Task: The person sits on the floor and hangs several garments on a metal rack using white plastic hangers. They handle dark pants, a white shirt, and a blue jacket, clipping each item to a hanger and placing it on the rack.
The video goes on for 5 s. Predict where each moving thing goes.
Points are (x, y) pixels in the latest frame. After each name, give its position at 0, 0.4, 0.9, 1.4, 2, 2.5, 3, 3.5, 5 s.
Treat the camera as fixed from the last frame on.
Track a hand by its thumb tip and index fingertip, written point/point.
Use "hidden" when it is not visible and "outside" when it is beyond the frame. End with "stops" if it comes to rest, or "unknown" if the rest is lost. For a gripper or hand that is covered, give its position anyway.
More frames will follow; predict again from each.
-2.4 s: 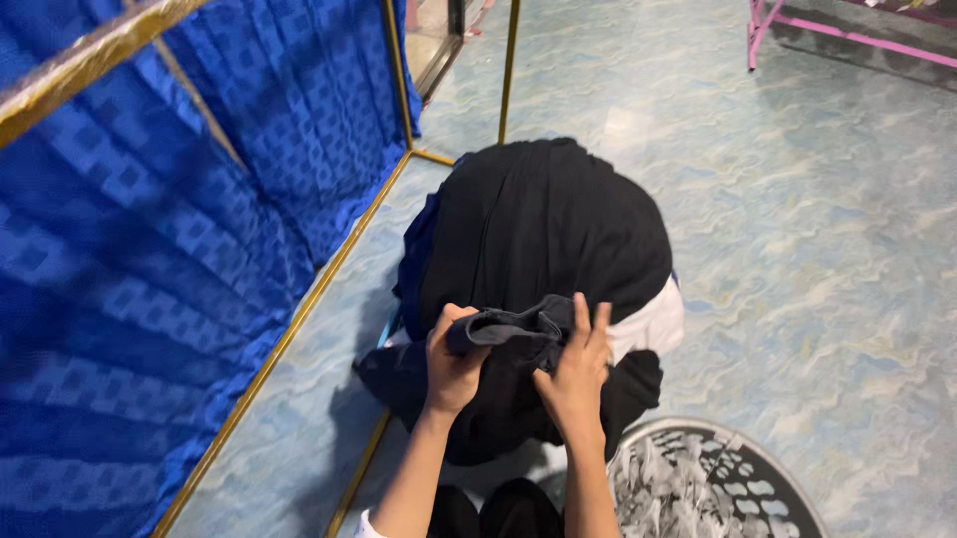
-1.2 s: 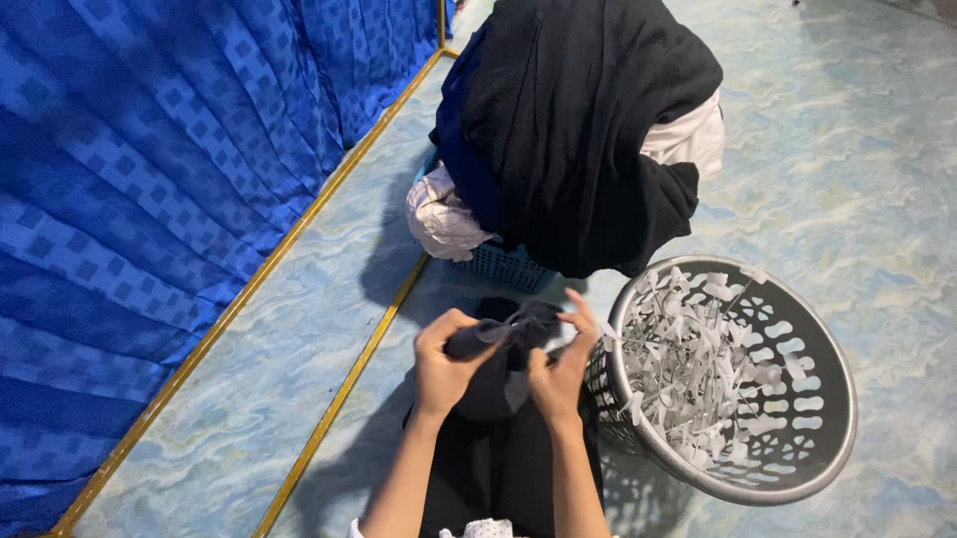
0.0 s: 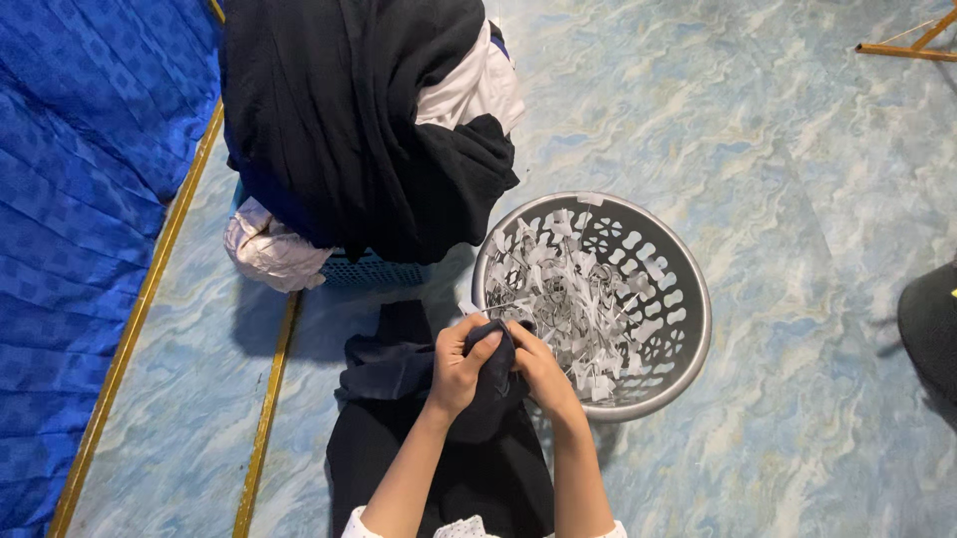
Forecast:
dark gray pants: (467, 381) (463, 376) (463, 372) (471, 370) (452, 368) (461, 364) (446, 362) (428, 369) (395, 355)
white clip hanger: (490, 309) (490, 310) (493, 308) (517, 317) (493, 307) (488, 297) (464, 297) (461, 305) (419, 283)
left hand: (495, 334)/(496, 347) (490, 332)/(492, 345) (461, 322)/(464, 332) (473, 320)/(499, 304) (462, 294)/(477, 314) (448, 284)/(459, 308) (409, 285)/(418, 309) (394, 312)/(403, 336) (341, 287)/(355, 313)
right hand: (509, 355)/(494, 343) (499, 330)/(498, 296) (505, 315)/(498, 297) (519, 323)/(510, 301) (489, 337)/(490, 317) (504, 314)/(505, 302) (488, 315)/(512, 300) (488, 293)/(516, 263) (448, 303)/(429, 258)

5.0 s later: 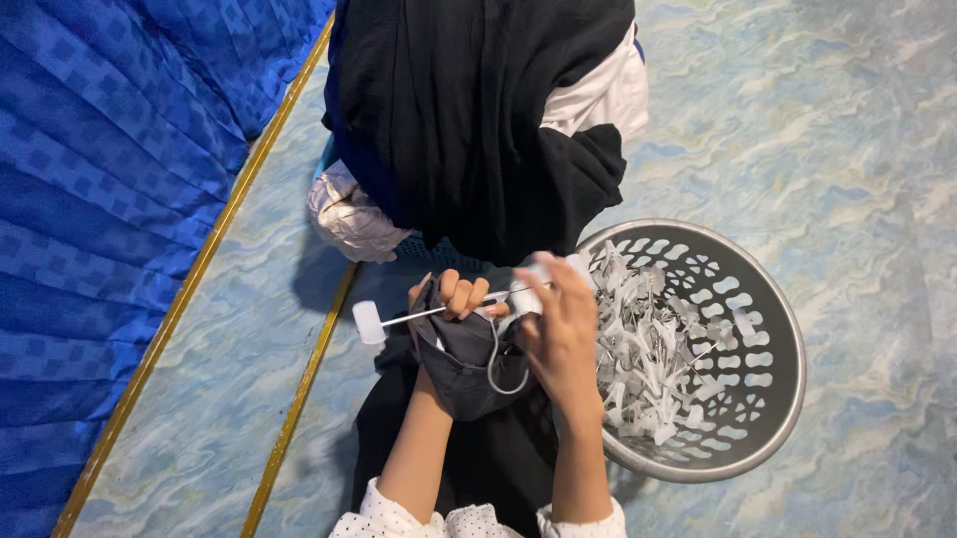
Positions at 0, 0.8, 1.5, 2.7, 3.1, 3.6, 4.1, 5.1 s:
dark gray pants: (468, 363) (465, 346) (459, 344) (465, 342) (457, 339) (441, 345) (437, 354) (447, 340)
white clip hanger: (508, 294) (511, 277) (484, 291) (485, 278) (488, 276) (484, 283) (474, 291) (512, 307)
left hand: (428, 280)/(436, 310) (406, 306)/(429, 281) (460, 293)/(462, 293) (446, 299)/(456, 305) (442, 286)/(436, 278) (430, 289)/(426, 283) (440, 290)/(418, 278) (403, 282)/(413, 269)
right hand: (532, 320)/(527, 272) (506, 295)/(496, 297) (485, 289)/(491, 258) (503, 269)/(495, 245) (484, 276)/(486, 260) (473, 281)/(473, 267) (451, 288)/(444, 267) (475, 277)/(451, 278)

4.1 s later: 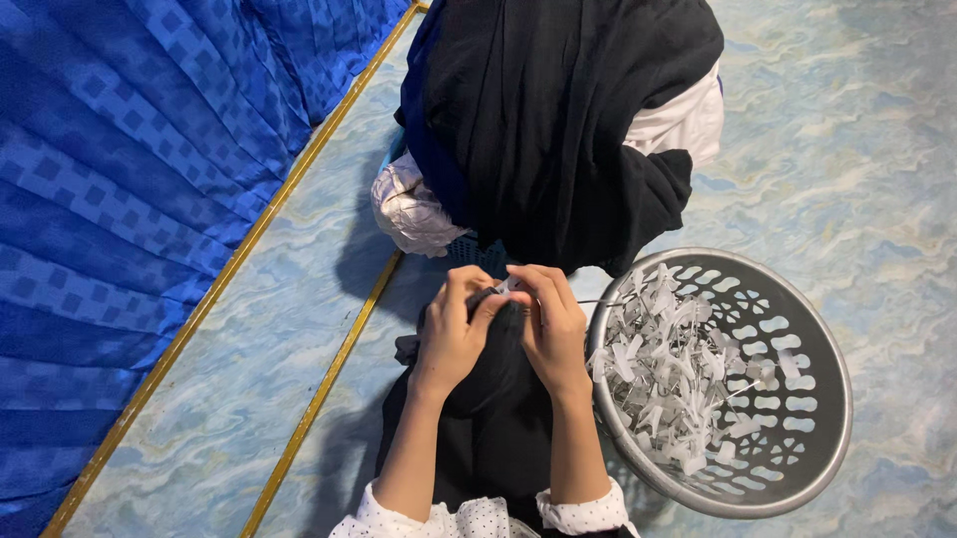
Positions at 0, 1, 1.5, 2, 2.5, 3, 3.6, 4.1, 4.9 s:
dark gray pants: (493, 351) (491, 341) (486, 339) (485, 338) (487, 324) (497, 324) (495, 365) (505, 352) (508, 348)
white clip hanger: (538, 296) (571, 318) (572, 327) (565, 324) (544, 283) (535, 284) (486, 309) (470, 303) (464, 309)
left hand: (505, 290)/(485, 275) (471, 277)/(479, 266) (455, 277)/(473, 269) (440, 275)/(457, 266) (412, 273)/(427, 260) (427, 268)/(390, 250) (545, 291)/(537, 243) (513, 285)/(509, 265) (516, 283)/(509, 272)
right hand: (517, 290)/(515, 268) (522, 285)/(497, 282) (515, 292)/(515, 280) (501, 310)/(495, 296) (564, 306)/(579, 280) (596, 293)/(572, 301) (502, 311)/(503, 305) (541, 314)/(553, 290) (550, 307)/(560, 290)

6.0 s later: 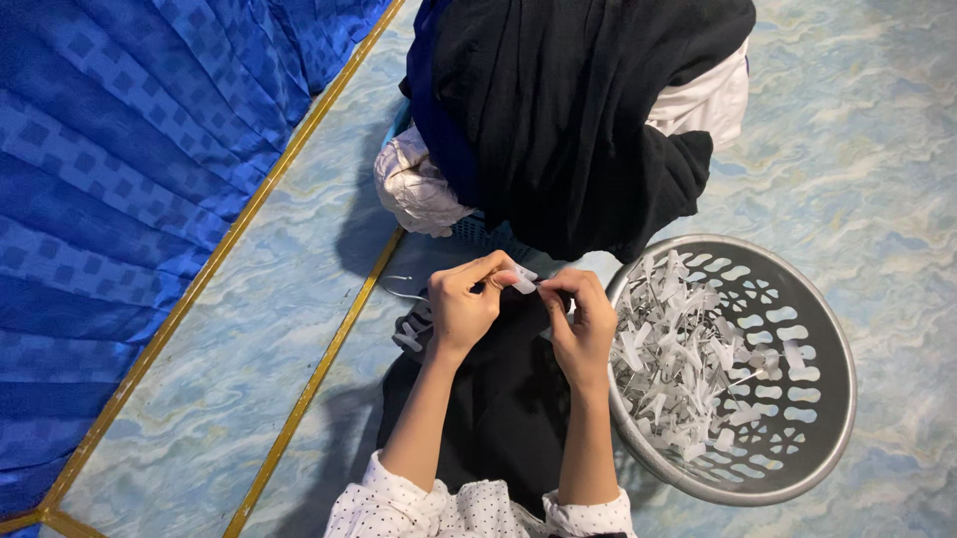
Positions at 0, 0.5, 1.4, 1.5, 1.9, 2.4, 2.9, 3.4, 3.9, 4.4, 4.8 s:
dark gray pants: (511, 344) (511, 345) (523, 339) (519, 321) (513, 315) (464, 371) (356, 466) outside outside outside outside
white clip hanger: (464, 299) (462, 300) (459, 304) (475, 294) (490, 267) (472, 304) (314, 419) hidden hidden hidden hidden
left hand: (514, 265)/(508, 262) (514, 265)/(510, 263) (529, 276)/(506, 230) (502, 286)/(484, 252) (496, 268)/(481, 253) (482, 256)/(472, 260) (353, 375)/(335, 370) (78, 508)/(85, 459) outside outside outside
right hand: (544, 290)/(548, 285) (547, 288)/(572, 275) (542, 274)/(545, 263) (563, 267)/(568, 259) (611, 268)/(617, 261) (490, 279)/(498, 252) (409, 298)/(395, 300) (103, 454)/(99, 437) outside outside outside

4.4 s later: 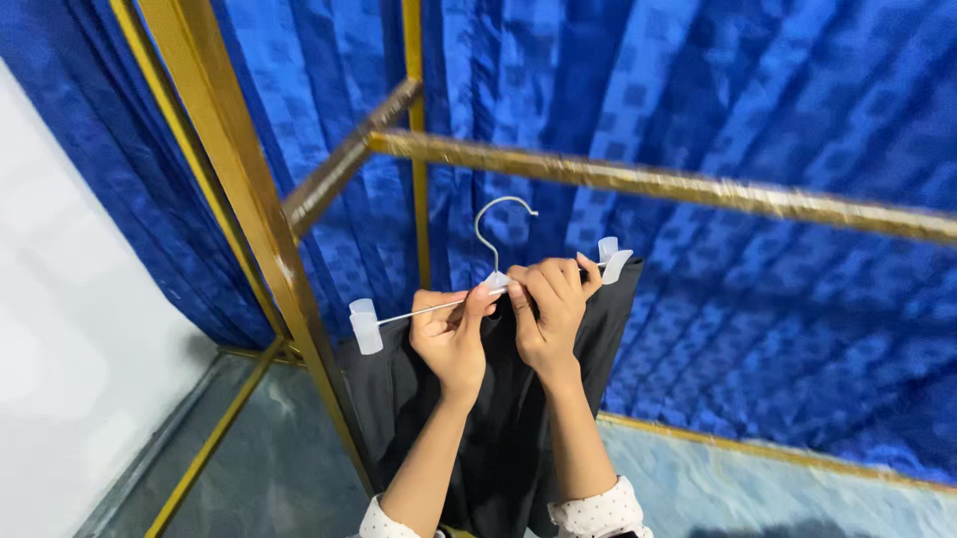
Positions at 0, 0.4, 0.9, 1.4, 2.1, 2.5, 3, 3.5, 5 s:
dark gray pants: (493, 403) (458, 304) (445, 306) (473, 305) (430, 307) (457, 296) (484, 307) (484, 307) hidden
white clip hanger: (496, 282) (477, 160) (480, 165) (470, 191) (457, 187) (498, 183) (498, 183) hidden hidden
left hand: (479, 291)/(462, 297) (437, 251)/(421, 258) (441, 234)/(428, 239) (443, 249)/(438, 252) (437, 266)/(418, 251) (453, 319)/(445, 303) (582, 404)/(581, 391) outside outside
right hand: (506, 279)/(510, 275) (465, 246)/(467, 243) (459, 223)/(454, 223) (478, 236)/(500, 217) (454, 227)/(467, 201) (474, 279)/(485, 253) (618, 381)/(616, 370) outside outside

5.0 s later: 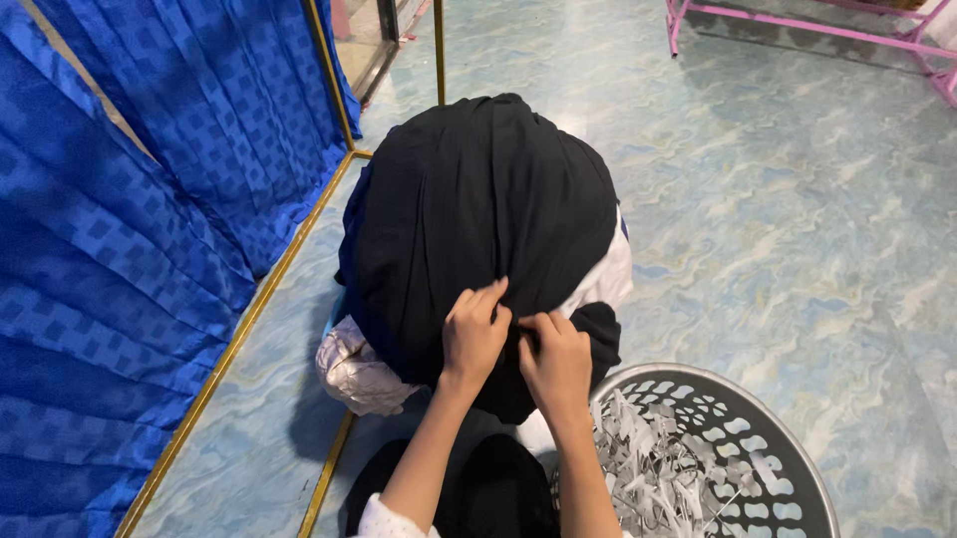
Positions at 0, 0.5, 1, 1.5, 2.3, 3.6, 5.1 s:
black garment with white lining: (486, 232) (505, 242) (507, 274) (485, 363) (455, 407) (466, 485) (496, 472)
left hand: (499, 304)/(502, 281) (494, 396)/(486, 384) (499, 326)/(491, 311) (472, 322)/(475, 280) (488, 363)/(468, 336) (519, 467)/(511, 438) (601, 427)/(603, 430)
right hand: (525, 340)/(526, 328) (512, 283)/(580, 247) (493, 343)/(478, 307) (447, 461)/(437, 432) (494, 365)/(495, 350) (559, 508)/(557, 456) (610, 467)/(638, 437)

